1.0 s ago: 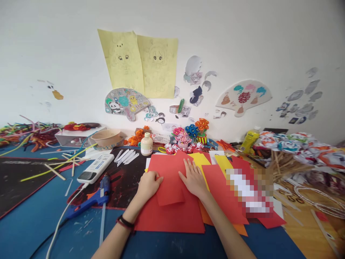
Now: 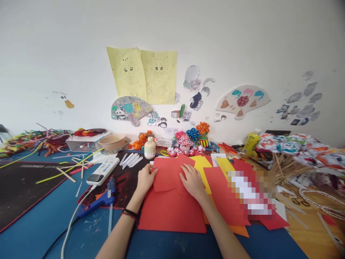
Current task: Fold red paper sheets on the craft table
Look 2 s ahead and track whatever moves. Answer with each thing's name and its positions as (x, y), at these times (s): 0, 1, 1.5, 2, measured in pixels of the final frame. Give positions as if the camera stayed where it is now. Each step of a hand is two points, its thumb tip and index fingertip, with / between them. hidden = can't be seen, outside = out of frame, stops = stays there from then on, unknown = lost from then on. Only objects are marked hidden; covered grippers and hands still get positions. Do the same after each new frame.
small red paper sheet, first piece: (165, 176) (177, 176) (182, 179) (180, 180)
left hand: (155, 170)/(155, 169) (170, 171)/(172, 161) (181, 180)/(179, 165) (182, 183)/(182, 170)
right hand: (182, 173)/(181, 167) (192, 171)/(192, 174) (195, 166)/(190, 167) (186, 178)/(190, 173)

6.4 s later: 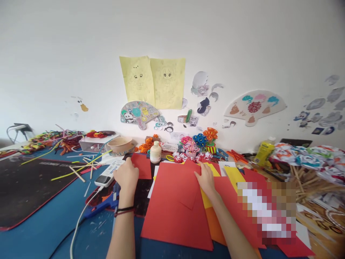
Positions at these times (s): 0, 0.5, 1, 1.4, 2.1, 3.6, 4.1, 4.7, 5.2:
small red paper sheet, first piece: (141, 166) (146, 180) stops
small red paper sheet, second piece: (187, 183) (180, 180) (184, 168) (185, 166) (187, 166) (181, 169) (180, 168) (185, 169) (186, 167)
left hand: (133, 167)/(133, 164) (154, 164)/(152, 159) (176, 160)/(176, 162) (172, 170)/(181, 158) (182, 168)/(181, 155) (180, 165)/(178, 159) (181, 165)/(178, 160) (186, 169)/(180, 158) (190, 172)/(184, 161)
right hand: (196, 171)/(196, 163) (198, 162)/(197, 159) (191, 166)/(191, 159) (193, 163)/(192, 162) (191, 162)/(190, 163) (190, 162)/(188, 167) (189, 162)/(188, 168) (196, 161)/(198, 169) (198, 161)/(201, 170)

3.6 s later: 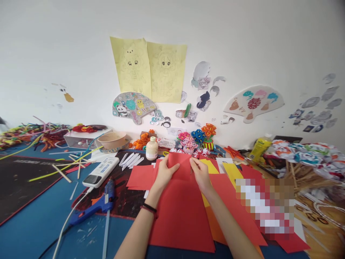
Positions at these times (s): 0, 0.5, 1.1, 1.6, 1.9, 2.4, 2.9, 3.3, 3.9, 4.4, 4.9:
small red paper sheet, second piece: (181, 167) (181, 167) (186, 167) (187, 165) (188, 165) (188, 164) (187, 163) (187, 163) (186, 163) (185, 163) (183, 168)
left hand: (180, 163)/(177, 157) (180, 163)/(177, 157) (187, 168)/(179, 155) (191, 170)/(184, 158) (192, 170)/(184, 158) (191, 169)/(182, 156) (188, 164)/(182, 156) (187, 165)/(182, 155) (185, 165)/(183, 166) (185, 165)/(182, 166) (176, 159)/(174, 163)
right hand: (191, 159)/(188, 165) (190, 160)/(188, 165) (198, 159)/(199, 167) (199, 158)/(202, 168) (200, 158)/(203, 168) (200, 157)/(202, 167) (200, 157)/(202, 167) (199, 157)/(201, 166) (198, 157)/(200, 166) (193, 159)/(200, 168) (191, 162)/(201, 170)

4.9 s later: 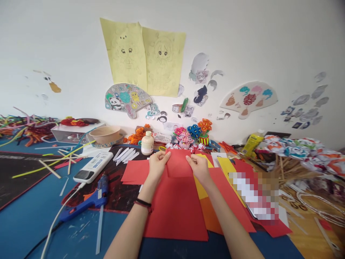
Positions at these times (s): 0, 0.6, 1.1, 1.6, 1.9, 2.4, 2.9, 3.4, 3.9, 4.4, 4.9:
small red paper sheet, second piece: (179, 163) (178, 165) (179, 166) (179, 163) (181, 162) (180, 160) (181, 159) (184, 158) (188, 174) (192, 180) (189, 183)
left hand: (172, 153)/(170, 158) (167, 152)/(168, 158) (167, 152)/(167, 159) (169, 152)/(165, 162) (171, 153)/(166, 164) (171, 153)/(166, 165) (171, 154)/(171, 166) (173, 157)/(171, 166) (175, 164)/(169, 172) (183, 173)/(175, 180) (184, 167)/(178, 173)
right hand: (187, 156)/(196, 164) (186, 159)/(194, 166) (186, 159)/(196, 166) (187, 157)/(196, 165) (190, 155)/(199, 164) (190, 155)/(198, 165) (192, 154)/(197, 166) (194, 153)/(199, 165) (193, 154)/(190, 153) (189, 160)/(191, 165) (183, 162)/(185, 168)

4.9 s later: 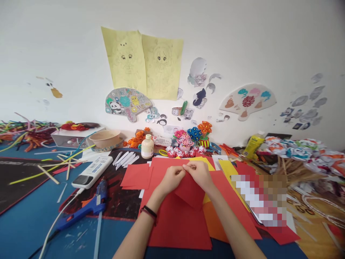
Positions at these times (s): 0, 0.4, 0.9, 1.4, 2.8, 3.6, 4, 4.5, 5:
small red paper sheet, second piece: (190, 187) (192, 186) (198, 179) (196, 167) (182, 198) (179, 186) (174, 181) (172, 179) (172, 176)
left hand: (185, 170)/(179, 177) (184, 174)/(179, 177) (185, 179)/(182, 184) (183, 163)/(185, 171) (182, 176)/(177, 184) (177, 166)/(170, 174) (171, 162)/(167, 171) (166, 159)/(166, 167) (159, 155)/(161, 164)
right hand: (184, 165)/(186, 171) (186, 164)/(188, 170) (197, 158)/(197, 162) (207, 152)/(205, 160) (183, 173)/(191, 177) (185, 173)/(192, 176) (186, 176)/(191, 178) (186, 177)/(190, 182) (192, 177)/(193, 182)

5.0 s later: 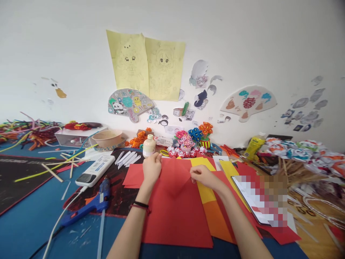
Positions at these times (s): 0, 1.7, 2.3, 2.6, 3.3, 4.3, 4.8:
right hand: (193, 177)/(195, 182) (186, 171)/(182, 168) (188, 166)/(187, 175) (188, 165)/(186, 177) (187, 165)/(185, 177) (188, 167)/(185, 170) (191, 171)/(185, 164)

